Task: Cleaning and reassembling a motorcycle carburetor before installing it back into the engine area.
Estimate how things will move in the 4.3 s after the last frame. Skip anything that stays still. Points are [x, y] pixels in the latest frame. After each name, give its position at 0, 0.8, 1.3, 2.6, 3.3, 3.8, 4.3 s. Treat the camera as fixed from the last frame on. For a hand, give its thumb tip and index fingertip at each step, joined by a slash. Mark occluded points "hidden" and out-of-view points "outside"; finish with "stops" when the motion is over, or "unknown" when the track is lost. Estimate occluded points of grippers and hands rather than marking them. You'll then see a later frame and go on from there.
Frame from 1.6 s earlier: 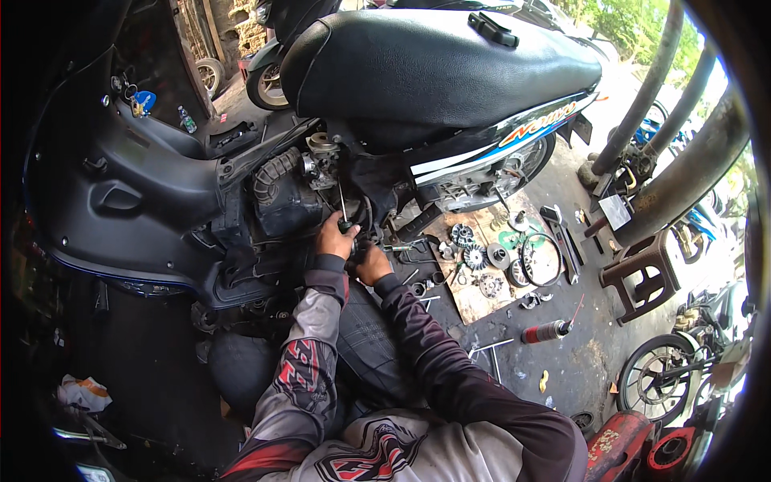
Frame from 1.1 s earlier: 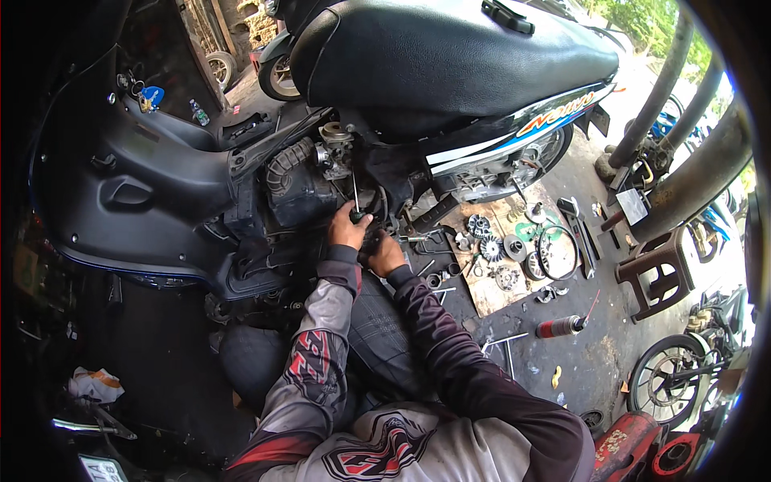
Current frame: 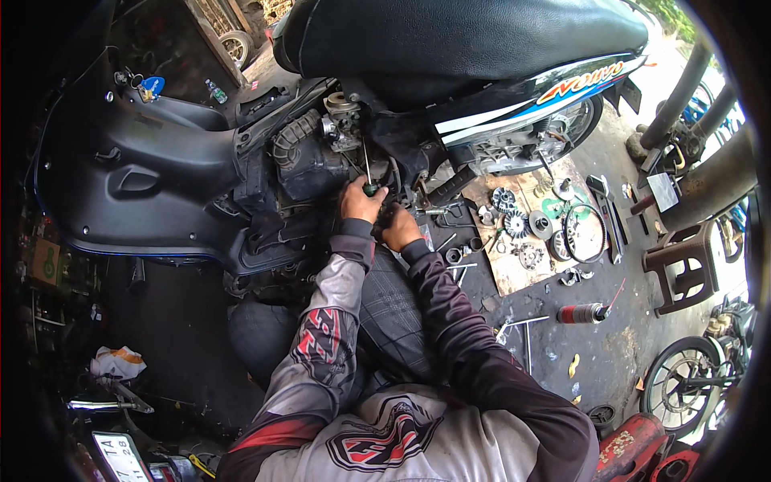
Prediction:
green-handled screwdriver: [371, 188] [364, 192] [370, 191] [379, 196] [408, 224] [434, 230] [427, 231]
left hand: [382, 189]/[365, 178] [349, 158]/[343, 160] [332, 144]/[342, 140] [338, 143]/[345, 138] [338, 140]/[353, 140] stops
right hand: [373, 229]/[384, 212] [361, 231]/[380, 212] [368, 230]/[379, 211] [375, 227]/[390, 207] [413, 264]/[420, 248] [433, 262]/[439, 261] [432, 257]/[436, 258]

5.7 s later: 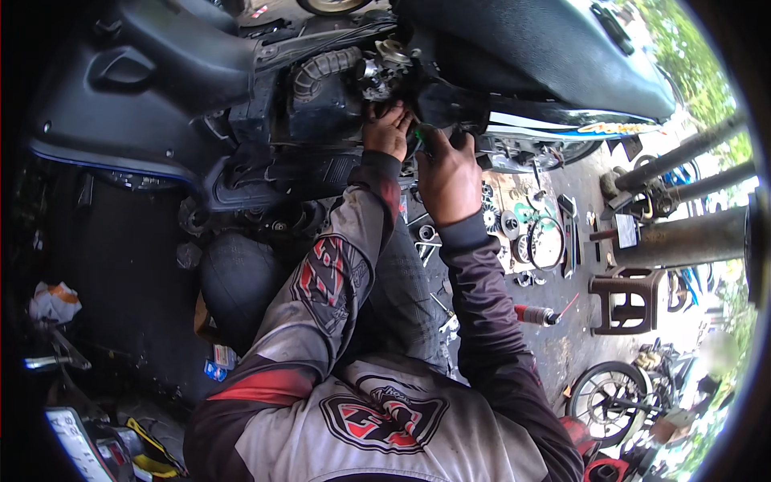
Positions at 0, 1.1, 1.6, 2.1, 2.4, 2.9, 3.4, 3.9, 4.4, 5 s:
green-handled screwdriver: [419, 133] [425, 134] [430, 132] [434, 136] [435, 145] [438, 299] hidden hidden hidden hidden
ribbed rubber intake hose: [323, 67] [323, 67] [323, 67] [323, 67] [323, 67] [323, 67] [323, 67] [323, 67] [352, 59] [354, 59]
left hand: [403, 108]/[383, 95] [403, 105]/[403, 102] [404, 105]/[404, 99] [407, 106]/[405, 105] [397, 103]/[402, 100] [387, 97]/[355, 70] [395, 78]/[367, 56] [393, 94]/[366, 54] [349, 72]/[358, 44] [349, 65]/[367, 48]
right hand: [430, 151]/[437, 130] [427, 136]/[448, 133] [430, 140]/[449, 129] [439, 136]/[453, 141] [435, 155]/[446, 155] [432, 299]/[438, 301] [433, 299]/[431, 304] [460, 283]/[458, 285] [373, 145]/[376, 140] [374, 88]/[372, 89]

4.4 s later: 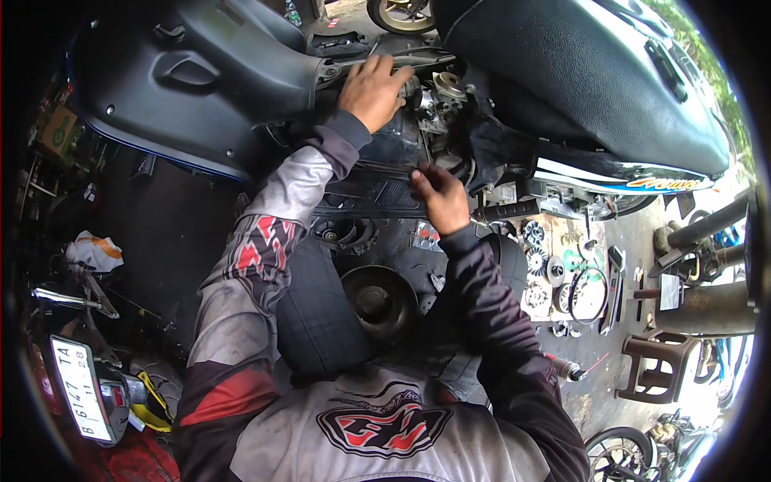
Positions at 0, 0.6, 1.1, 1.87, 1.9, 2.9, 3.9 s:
ribbed rubber intake hose: [399, 84] [402, 85] [397, 86] [400, 85] [401, 85] [397, 92] [395, 101]
left hand: [396, 98]/[405, 70] [398, 90]/[417, 74] [393, 99]/[415, 83] [395, 101]/[411, 78] [395, 98]/[409, 74] [395, 109]/[406, 77] [399, 116]/[414, 91]
right hand: [414, 173]/[419, 168] [420, 116]/[420, 116] [422, 110]/[422, 109] [420, 112]/[416, 110] [422, 112]/[416, 110] [434, 117]/[422, 115] [432, 120]/[422, 117]

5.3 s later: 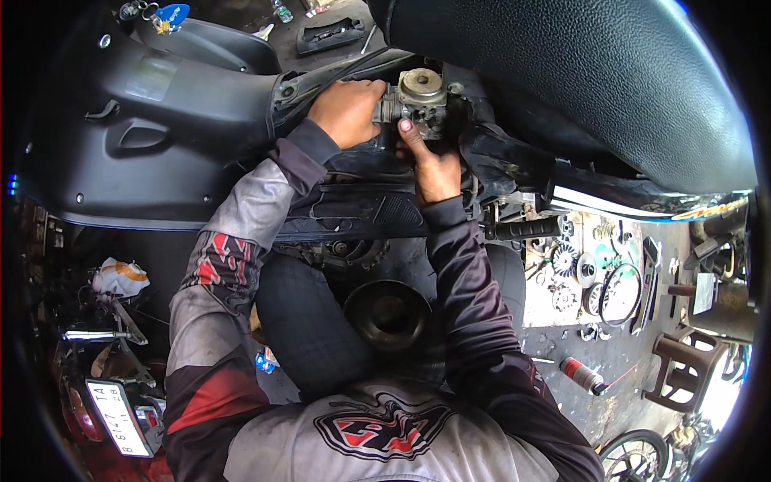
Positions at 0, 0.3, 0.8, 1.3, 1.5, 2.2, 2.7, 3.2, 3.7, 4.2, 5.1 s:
green-handled screwdriver: hidden hidden hidden hidden hidden hidden hidden hidden hidden [477, 335] [497, 297]
ribbed rubber intake hose: [376, 110] [380, 105] hidden hidden hidden hidden hidden hidden hidden [357, 112] [357, 112]
left hand: [373, 123]/[376, 95] [376, 119]/[379, 92] [428, 110]/[412, 61] [428, 114]/[409, 71] [427, 119]/[410, 70] [425, 119]/[413, 78] [432, 115]/[422, 66] [441, 103]/[427, 70] [444, 102]/[428, 62] [417, 128]/[430, 128] [438, 125]/[443, 130]
right hand: [404, 125]/[410, 125] [404, 124]/[407, 124] [420, 123]/[408, 125] [428, 127]/[414, 124] [428, 127]/[415, 123] [427, 125]/[417, 121] [436, 127]/[420, 124] [436, 131]/[422, 124] [438, 127]/[420, 121] [517, 310]/[522, 307] [490, 319]/[515, 293]

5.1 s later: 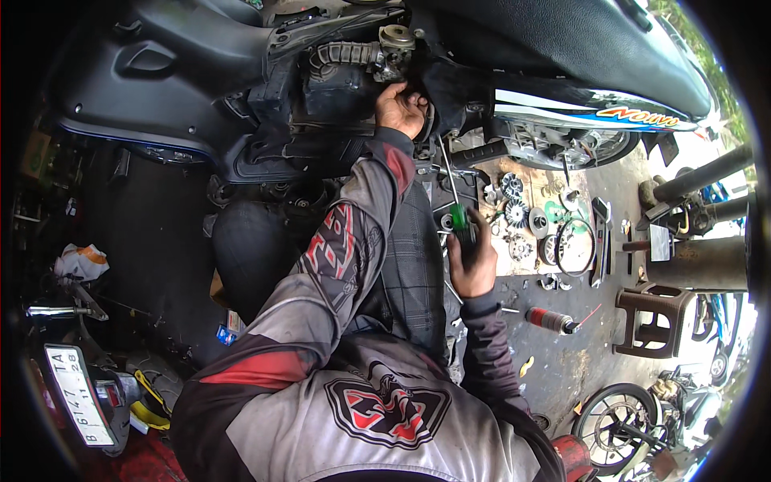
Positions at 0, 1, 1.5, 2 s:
green-handled screwdriver: [458, 211] [428, 132] stops
left hand: [398, 80]/[402, 83] [404, 86]/[404, 84] [417, 90]/[417, 88] [418, 91]/[412, 78]
right hand: [454, 237]/[474, 210] [426, 152]/[440, 131] [432, 150]/[443, 125] [425, 158]/[441, 133]

